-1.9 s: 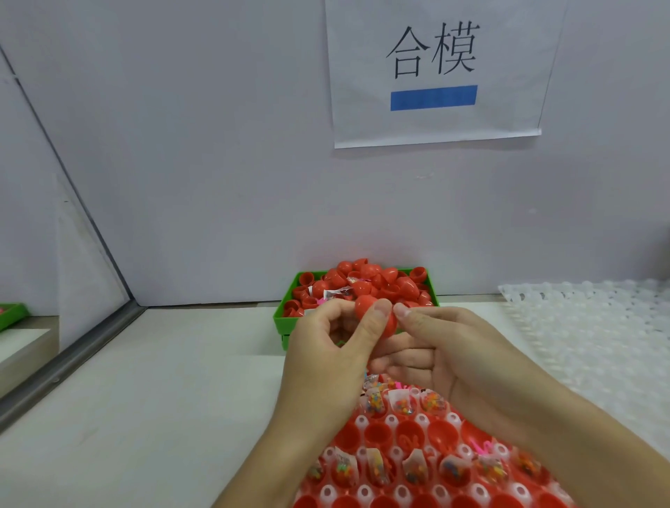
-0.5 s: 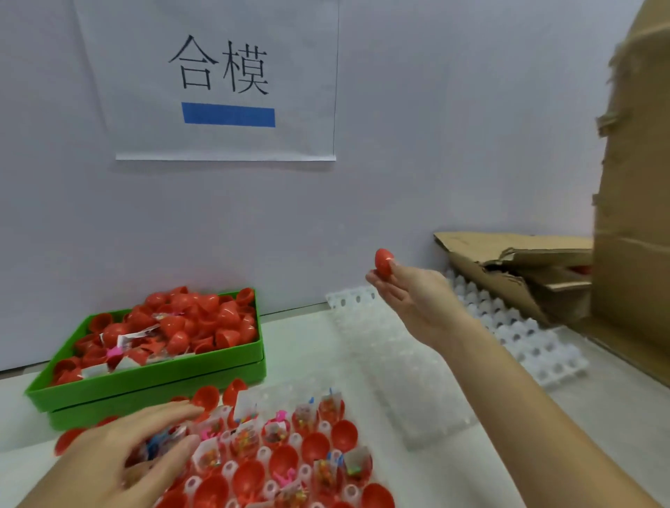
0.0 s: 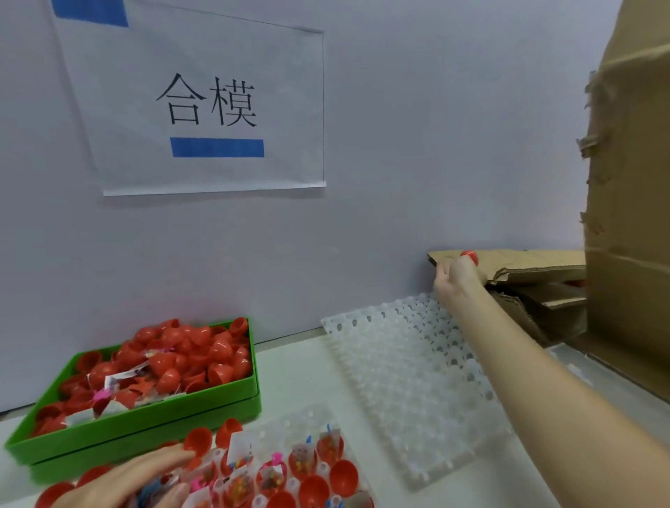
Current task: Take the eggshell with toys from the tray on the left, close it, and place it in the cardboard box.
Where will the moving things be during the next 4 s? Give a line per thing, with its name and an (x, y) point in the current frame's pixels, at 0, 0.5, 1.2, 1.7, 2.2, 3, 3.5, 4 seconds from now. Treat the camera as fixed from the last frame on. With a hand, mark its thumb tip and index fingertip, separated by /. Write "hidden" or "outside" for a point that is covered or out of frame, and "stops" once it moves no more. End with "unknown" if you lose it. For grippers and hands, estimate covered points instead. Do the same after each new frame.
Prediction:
red plastic toy eggshell: (233, 445) (233, 445) (233, 445) (248, 427) (205, 466) (165, 431) (153, 422) (143, 429)

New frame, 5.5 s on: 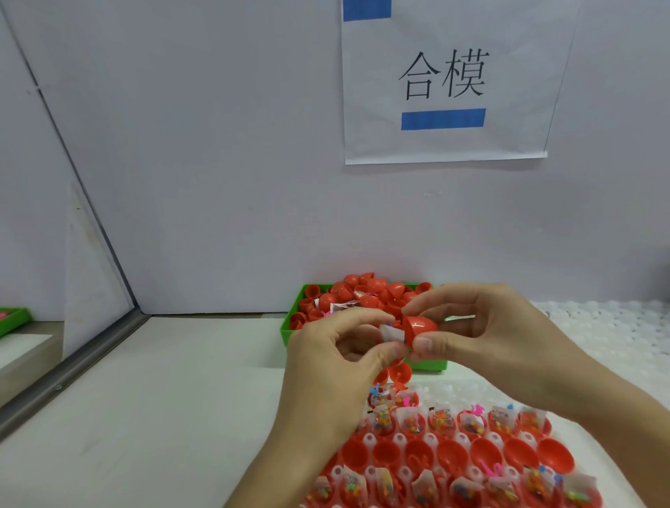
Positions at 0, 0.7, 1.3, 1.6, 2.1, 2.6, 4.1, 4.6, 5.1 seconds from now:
red plastic toy eggshell: (408, 333) (406, 329) (404, 319) (406, 320) (403, 328) (402, 321) (385, 338) (401, 334) (402, 332)
left hand: (409, 346)/(402, 316) (409, 336)/(418, 324) (405, 330)/(397, 305) (408, 338)/(410, 311) (405, 338)/(412, 317) (406, 338)/(402, 298) (378, 347)/(392, 326) (409, 338)/(406, 299) (396, 335)/(406, 294)
right hand: (412, 346)/(400, 320) (408, 360)/(396, 319) (421, 350)/(401, 309) (422, 336)/(404, 314) (411, 346)/(399, 315) (407, 337)/(393, 308) (373, 351)/(357, 342) (405, 336)/(371, 313) (395, 350)/(377, 314)

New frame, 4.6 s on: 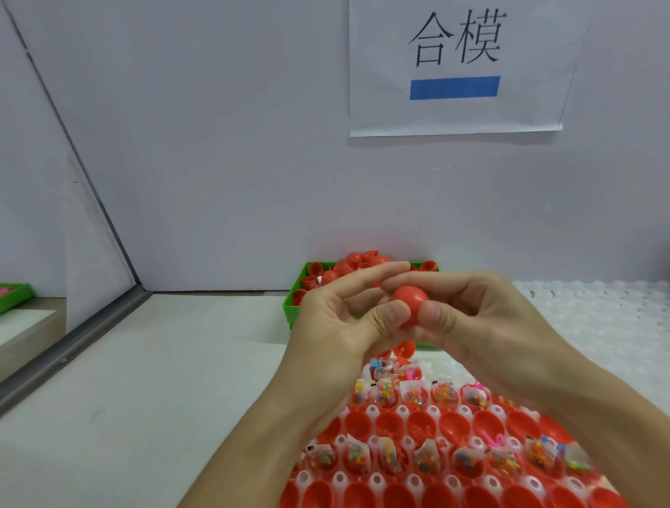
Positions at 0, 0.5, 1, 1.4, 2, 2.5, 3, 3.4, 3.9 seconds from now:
red plastic toy eggshell: (409, 304) (409, 302) (401, 298) (376, 290) (397, 297) (414, 298) (396, 292) (388, 281) (399, 301)
left hand: (418, 308)/(415, 269) (403, 307)/(414, 265) (414, 311)/(410, 272) (359, 280)/(404, 293) (430, 313)/(400, 283) (434, 321)/(416, 268) (410, 313)/(408, 258) (390, 297)/(387, 252) (427, 324)/(404, 266)
right hand: (415, 303)/(378, 282) (403, 319)/(384, 284) (406, 306)/(397, 286) (440, 265)/(405, 278) (409, 284)/(397, 291) (414, 291)/(382, 283) (412, 294)/(395, 283) (433, 274)/(416, 264) (404, 304)/(392, 295)

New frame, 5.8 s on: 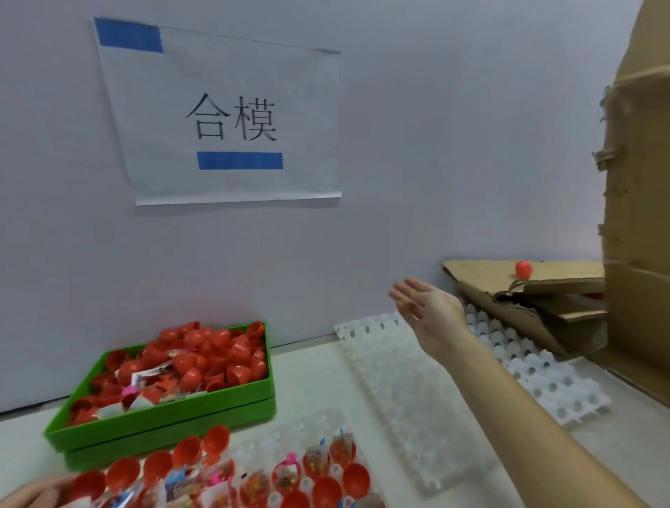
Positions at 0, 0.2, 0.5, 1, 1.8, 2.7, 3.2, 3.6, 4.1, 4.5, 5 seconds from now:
red plastic toy eggshell: (218, 456) (218, 456) (218, 456) (217, 455) (198, 431) (187, 432) (172, 438) (171, 431) (172, 431) (191, 418) (188, 431)

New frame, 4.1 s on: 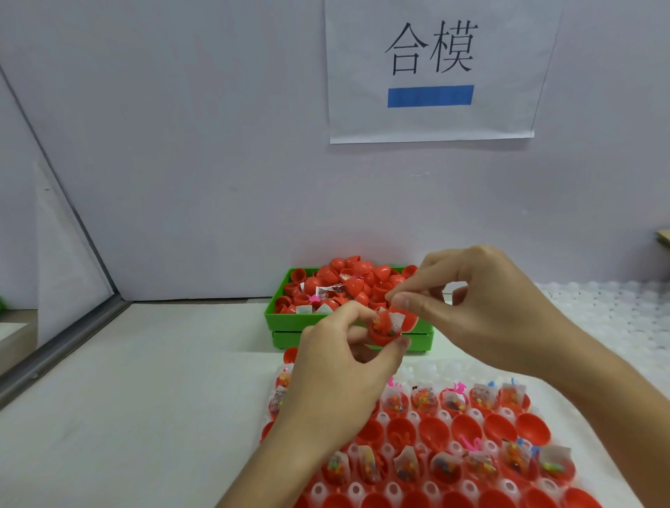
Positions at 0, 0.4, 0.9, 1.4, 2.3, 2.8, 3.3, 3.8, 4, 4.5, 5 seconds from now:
red plastic toy eggshell: (393, 323) (396, 320) (395, 329) (389, 319) (379, 312) (374, 314) (379, 307) stops
left hand: (411, 334)/(402, 332) (409, 334)/(404, 331) (406, 347)/(404, 327) (390, 317)/(394, 318) (380, 311)/(382, 299) (383, 315)/(381, 299) (382, 320)/(382, 290) (386, 322)/(380, 289) (385, 326)/(378, 288) (378, 321)/(377, 299) (384, 315)/(374, 285)
right hand: (390, 300)/(384, 307) (421, 289)/(400, 312) (415, 309)/(398, 312) (408, 303)/(392, 303) (397, 301)/(385, 301) (392, 306)/(382, 306) (394, 296)/(386, 297) (394, 294)/(382, 293) (397, 291)/(379, 293) (392, 301)/(377, 297) (388, 300)/(381, 296)

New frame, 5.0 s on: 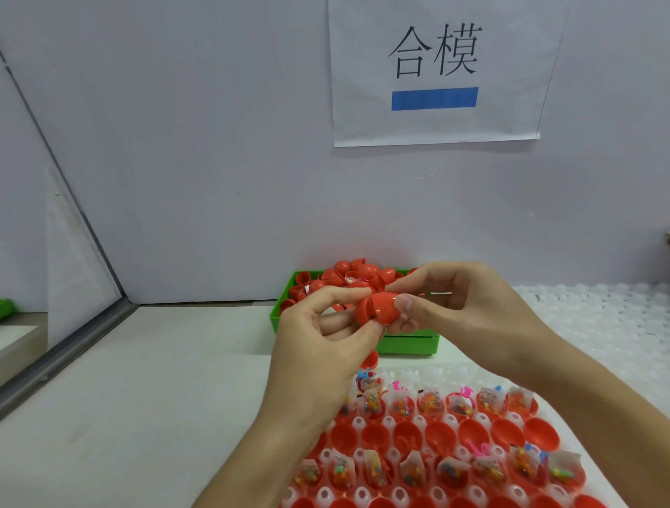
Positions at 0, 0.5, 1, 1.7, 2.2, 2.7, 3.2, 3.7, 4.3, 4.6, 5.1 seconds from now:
red plastic toy eggshell: (379, 310) (384, 309) (379, 310) (377, 315) (370, 318) (376, 312) (375, 318) (376, 305) (374, 319) (371, 305) (359, 301)
left hand: (390, 319)/(379, 288) (387, 324)/(378, 288) (384, 330)/(373, 290) (374, 329)/(376, 295) (377, 330)/(381, 303) (389, 319)/(379, 280) (376, 320)/(386, 281) (364, 301)/(382, 278) (366, 334)/(382, 309) (360, 296)/(375, 301) (376, 307)/(356, 293)
right hand: (393, 303)/(386, 300) (392, 314)/(388, 300) (384, 309)/(383, 304) (383, 316)/(381, 308) (377, 315)/(366, 307) (378, 319)/(356, 296) (375, 324)/(346, 297) (384, 314)/(367, 288) (385, 312)/(384, 321) (394, 273)/(381, 311) (389, 288)/(381, 300)

